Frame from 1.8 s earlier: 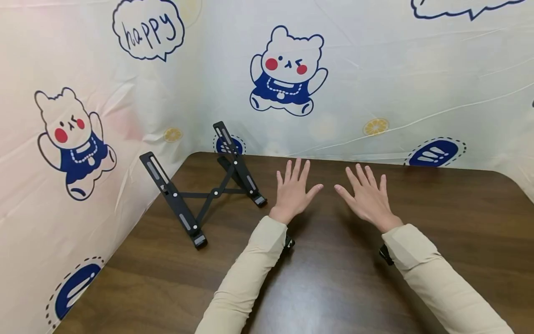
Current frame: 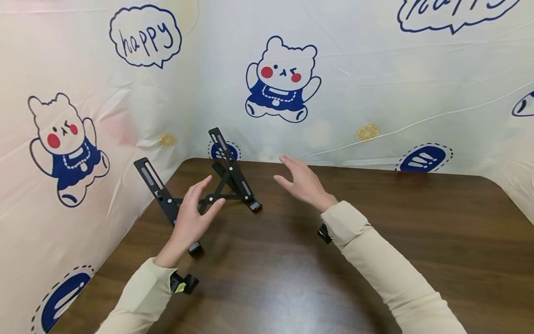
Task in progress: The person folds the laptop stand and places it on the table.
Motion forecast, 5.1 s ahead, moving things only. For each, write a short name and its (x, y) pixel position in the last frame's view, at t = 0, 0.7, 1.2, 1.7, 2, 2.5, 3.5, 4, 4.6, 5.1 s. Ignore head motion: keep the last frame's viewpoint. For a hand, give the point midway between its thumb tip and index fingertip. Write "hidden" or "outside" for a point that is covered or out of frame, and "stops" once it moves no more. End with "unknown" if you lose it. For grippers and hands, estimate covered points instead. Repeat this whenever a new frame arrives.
black folding laptop stand: (210, 199) (210, 199) (210, 199) (210, 199) (212, 199) (212, 199) (214, 199) (222, 199) (247, 199) (269, 201)
left hand: (209, 188) (177, 203) (159, 215) (158, 219) (162, 221) (166, 222) (168, 222) (175, 218) (201, 210) (224, 207)
right hand: (269, 166) (244, 176) (238, 180) (237, 183) (237, 184) (239, 186) (244, 192) (253, 197) (281, 206) (303, 213)

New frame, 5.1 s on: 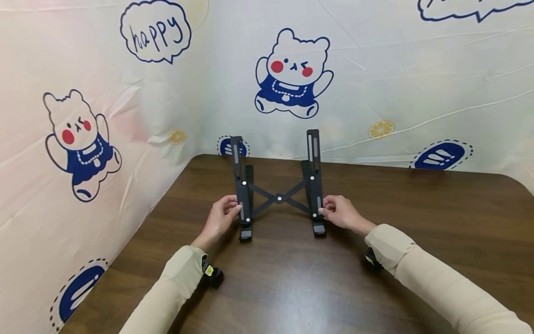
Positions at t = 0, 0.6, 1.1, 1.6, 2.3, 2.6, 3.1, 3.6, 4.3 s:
black folding laptop stand: (279, 199) (303, 198) (317, 199) (327, 202) (330, 202) (331, 201) (332, 198) (334, 192) (335, 189)
left hand: (233, 204) (256, 201) (269, 200) (279, 200) (281, 201) (283, 201) (287, 202) (294, 202) (303, 203)
right hand: (313, 211) (338, 216) (354, 221) (365, 225) (367, 226) (368, 227) (365, 225) (359, 224) (350, 225)

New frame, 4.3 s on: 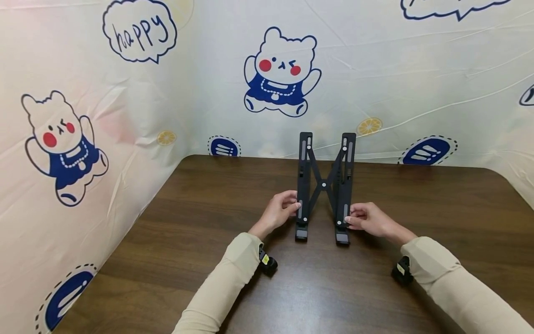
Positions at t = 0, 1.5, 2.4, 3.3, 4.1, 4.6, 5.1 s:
left hand: (293, 201) (307, 204) (300, 201) (317, 241) (318, 246) (318, 245) (311, 244)
right hand: (339, 221) (324, 221) (332, 207) (328, 130) (318, 135) (322, 136) (334, 138)

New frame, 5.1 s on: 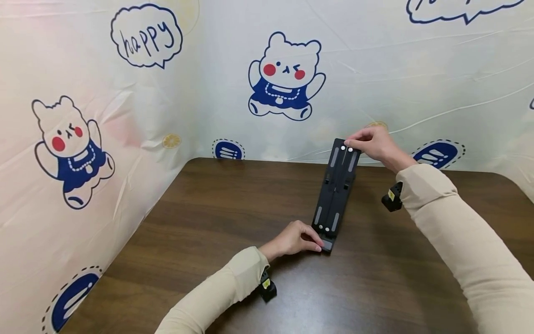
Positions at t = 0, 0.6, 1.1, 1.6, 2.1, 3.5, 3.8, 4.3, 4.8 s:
black folding laptop stand: (336, 193) (342, 197) (345, 198) (345, 198) (346, 198) stops
left hand: (315, 249) (307, 245) (303, 241) (302, 239) (304, 238) (294, 221) (294, 219) (293, 216) (293, 214)
right hand: (338, 142) (354, 145) (362, 148) (364, 149) (364, 149) (374, 156) (377, 159) stops

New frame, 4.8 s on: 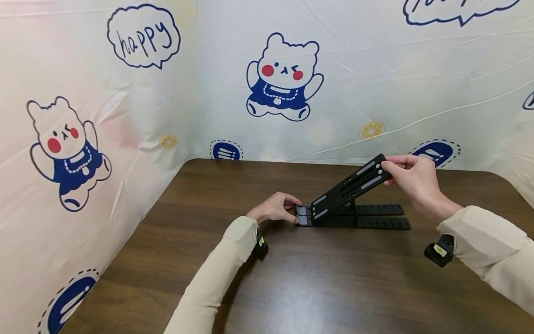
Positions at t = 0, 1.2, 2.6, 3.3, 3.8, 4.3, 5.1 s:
left hand: (292, 214) (292, 212) (291, 211) (288, 204) (288, 199) (289, 195) (292, 190)
right hand: (376, 163) (390, 205) (389, 217) (389, 222) (391, 234) (391, 246) (386, 258)

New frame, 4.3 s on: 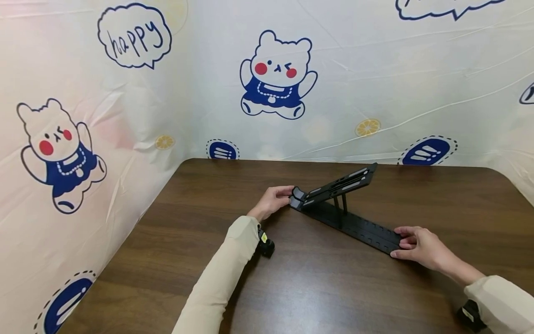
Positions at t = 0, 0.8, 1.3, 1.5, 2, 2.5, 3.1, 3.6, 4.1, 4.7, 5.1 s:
black folding laptop stand: (340, 202) (339, 205) (339, 205) (339, 206) (339, 207) (338, 208) (339, 211) (338, 213) (337, 214) stops
left hand: (285, 194) (288, 189) (289, 187) (290, 188) (292, 187) (297, 183) (303, 181) (307, 179) (311, 179) stops
right hand: (386, 244) (381, 256) (380, 258) (381, 255) (379, 254) (375, 263) (366, 272) (360, 276) (354, 278) (348, 280) (347, 280)

